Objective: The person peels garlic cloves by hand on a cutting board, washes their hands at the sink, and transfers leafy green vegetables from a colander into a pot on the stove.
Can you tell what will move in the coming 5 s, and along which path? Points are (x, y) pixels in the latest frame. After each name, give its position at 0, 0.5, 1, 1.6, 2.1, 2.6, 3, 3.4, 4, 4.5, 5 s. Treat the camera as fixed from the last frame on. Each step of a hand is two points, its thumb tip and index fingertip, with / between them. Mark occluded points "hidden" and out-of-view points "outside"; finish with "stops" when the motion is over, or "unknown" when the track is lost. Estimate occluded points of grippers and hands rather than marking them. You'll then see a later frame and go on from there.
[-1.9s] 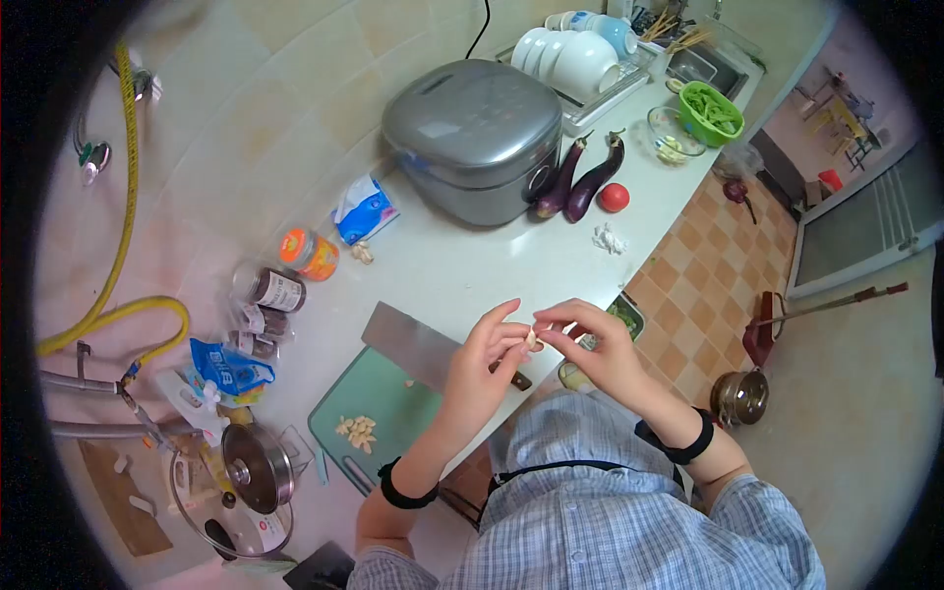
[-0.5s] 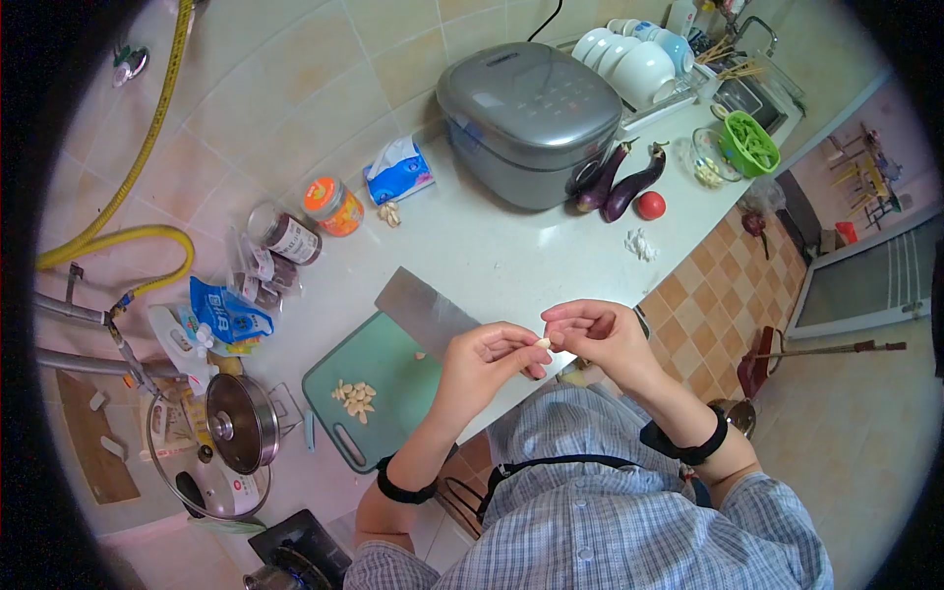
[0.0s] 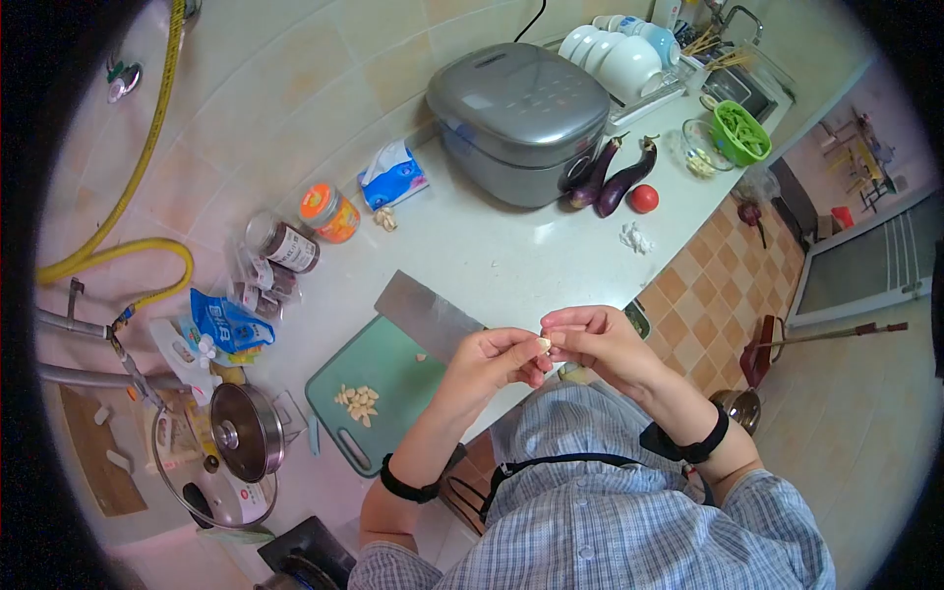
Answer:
pale garlic clove: (544, 344) (547, 329) (543, 326) (551, 334) (559, 338) (553, 332) (552, 333) (555, 335) (560, 335) stops
left hand: (533, 346)/(545, 347) (531, 339)/(536, 320) (542, 337)/(544, 315) (547, 343)/(552, 321) (549, 339)/(558, 323) (543, 337)/(557, 327) (539, 334)/(552, 326) (544, 336)/(551, 323) (549, 341)/(559, 332) stops
right hand: (559, 336)/(543, 324) (567, 321)/(558, 301) (565, 328)/(554, 312) (570, 331)/(561, 310) (574, 340)/(572, 322) (577, 345)/(575, 324) (577, 349)/(571, 328) (577, 352)/(573, 330) (579, 336)/(579, 314) stops

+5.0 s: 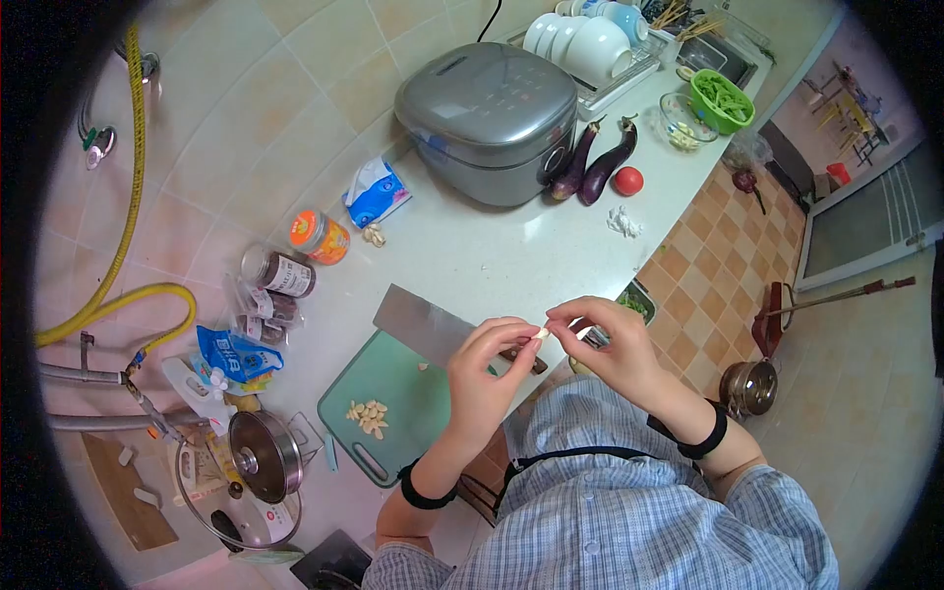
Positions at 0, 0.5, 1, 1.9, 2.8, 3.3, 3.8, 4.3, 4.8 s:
pale garlic clove: (541, 335) (541, 343) (540, 341) (542, 337) (547, 340) (552, 345) (524, 345) (516, 346) (515, 339)
left hand: (533, 346)/(532, 332) (527, 343)/(532, 329) (530, 346)/(530, 329) (536, 346)/(534, 326) (544, 350)/(546, 334) (538, 345)/(549, 331) (529, 358)/(526, 334) (503, 348)/(516, 341) (510, 345)/(511, 332)
right hand: (560, 331)/(557, 315) (559, 338)/(556, 322) (562, 339)/(560, 322) (557, 350)/(556, 329) (562, 345)/(563, 326) (561, 341)/(558, 325) (538, 345)/(536, 331) (533, 344)/(528, 331) (529, 342)/(526, 337)

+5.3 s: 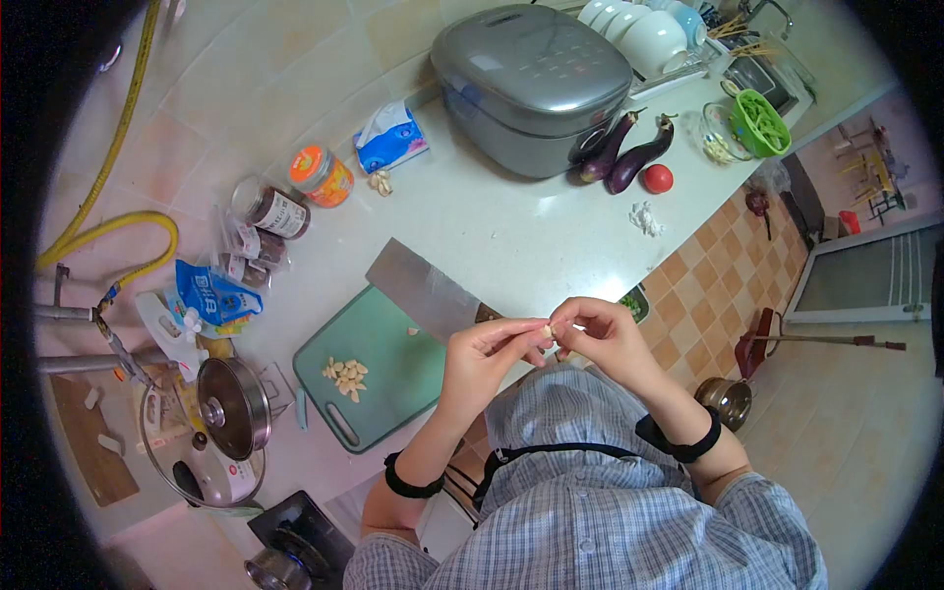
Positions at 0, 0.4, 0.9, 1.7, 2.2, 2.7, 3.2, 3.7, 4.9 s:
pale garlic clove: (547, 332) (545, 326) (539, 334) (527, 332) (464, 356) (347, 391) hidden hidden hidden
small garlic clove: (413, 332) (413, 332) (413, 332) (413, 332) (413, 332) (413, 332) (413, 331) (434, 336) (424, 361)
left hand: (537, 336)/(546, 324) (532, 332)/(537, 317) (526, 333)/(539, 325) (510, 331)/(528, 329) (449, 356)/(468, 353) (347, 396)/(342, 390) (412, 337)/(404, 327) (424, 335)/(431, 335) (399, 382)/(395, 369)
right hand: (558, 330)/(551, 331) (560, 332)/(554, 331) (562, 339)/(556, 335) (531, 344)/(534, 336) (526, 342)/(523, 338) (642, 325)/(645, 316) (631, 332)/(631, 332) (561, 328)/(557, 323) (415, 371)/(412, 373)

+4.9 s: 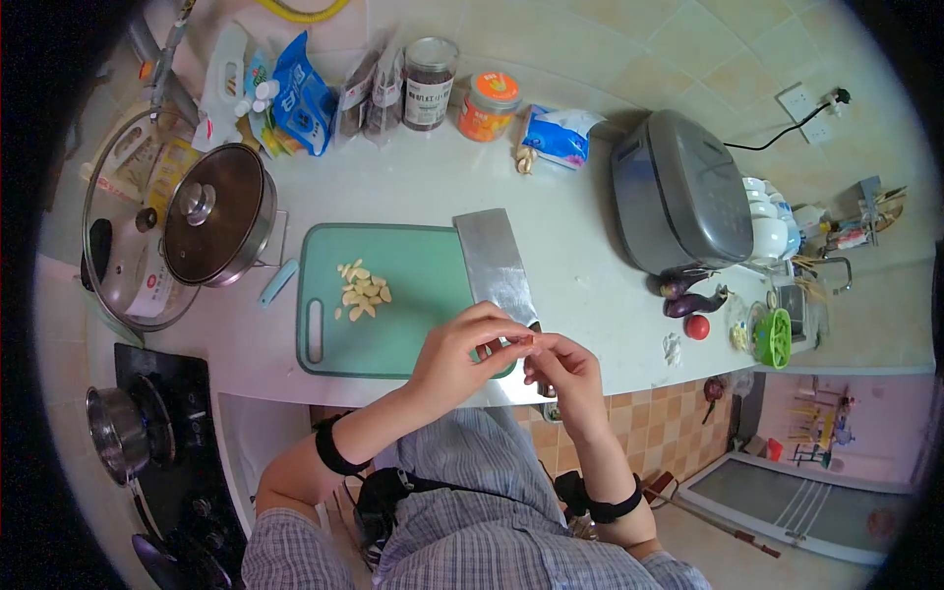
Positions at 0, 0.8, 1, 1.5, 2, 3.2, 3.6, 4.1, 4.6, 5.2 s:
small garlic clove: (531, 344) (519, 355) (519, 357) (516, 356) (509, 351) (546, 352) (563, 355) (579, 350) (564, 349) (556, 355)
left hand: (520, 349)/(528, 335) (504, 366)/(510, 348) (502, 370)/(509, 352) (503, 369)/(510, 357) (497, 356)/(507, 356) (549, 362)/(557, 362) (561, 356)/(572, 366) (581, 369)/(591, 344) (570, 366)/(580, 338) (567, 366)/(573, 361)
right hand: (537, 349)/(522, 348) (526, 361)/(526, 360) (524, 362)/(522, 364) (524, 356)/(515, 363) (521, 359)/(518, 358) (576, 359)/(556, 356) (600, 365)/(575, 363) (615, 356)/(593, 350) (603, 356)/(578, 351) (593, 361)/(573, 355)

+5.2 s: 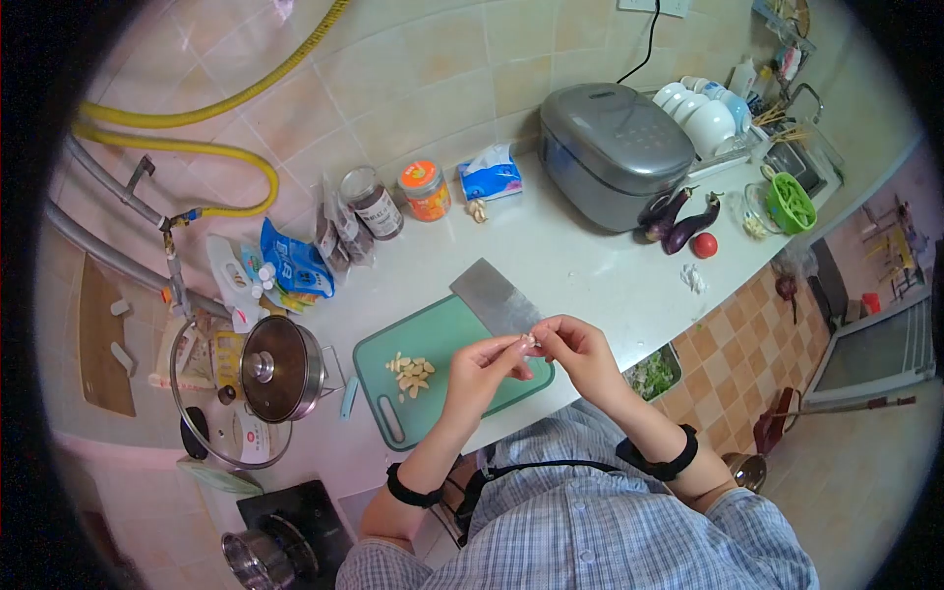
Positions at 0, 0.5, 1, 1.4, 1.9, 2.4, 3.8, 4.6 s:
small garlic clove: (528, 342) (525, 346) (522, 345) (527, 347) (529, 357) (524, 361) (409, 384) hidden
left hand: (523, 345)/(534, 339) (511, 349)/(526, 348) (510, 346)/(521, 343) (524, 351)/(525, 341) (522, 360)/(525, 353) (514, 363)/(516, 354) (417, 392)/(406, 381) (440, 354)/(424, 327)
right hand: (543, 332)/(532, 336) (544, 337)/(534, 352) (536, 351)/(537, 341) (542, 349)/(543, 340) (547, 360)/(554, 337) (549, 361)/(553, 342) (688, 377)/(684, 374) (685, 374)/(679, 376)

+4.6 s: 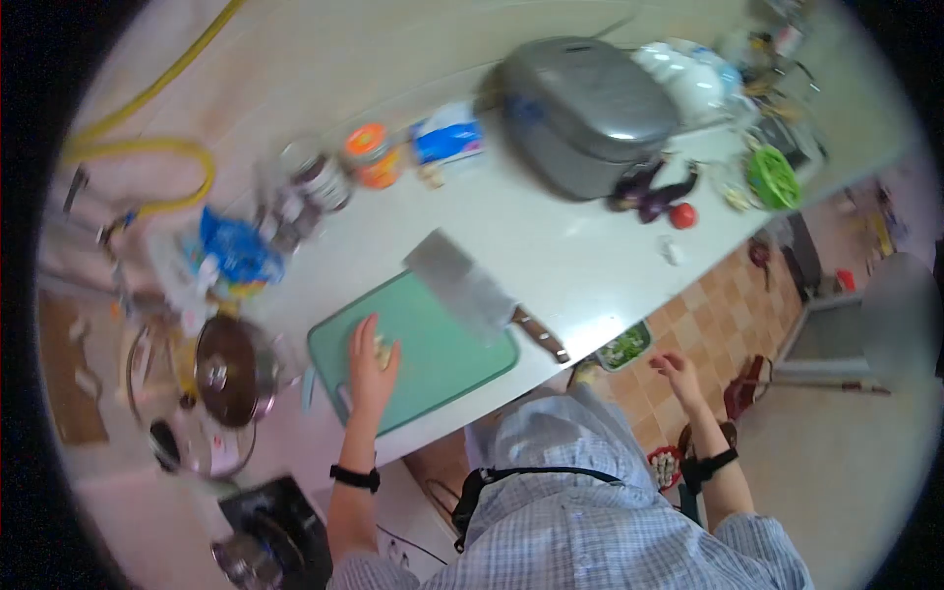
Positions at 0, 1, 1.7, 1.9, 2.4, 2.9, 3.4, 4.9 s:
left hand: (395, 345)/(375, 317) (673, 255)/(671, 245) (762, 232)/(762, 217) (814, 232)/(814, 221) (823, 177)/(821, 171) (813, 127)/(811, 123) (805, 95)/(802, 93) (784, 113)/(784, 111)
right hand: (660, 357)/(654, 358) (749, 326)/(741, 323) (804, 329)/(800, 327) (827, 309)/(823, 309) (849, 213)/(845, 211) (821, 137)/(819, 139) (789, 96)/(787, 101) (770, 91)/(771, 97)

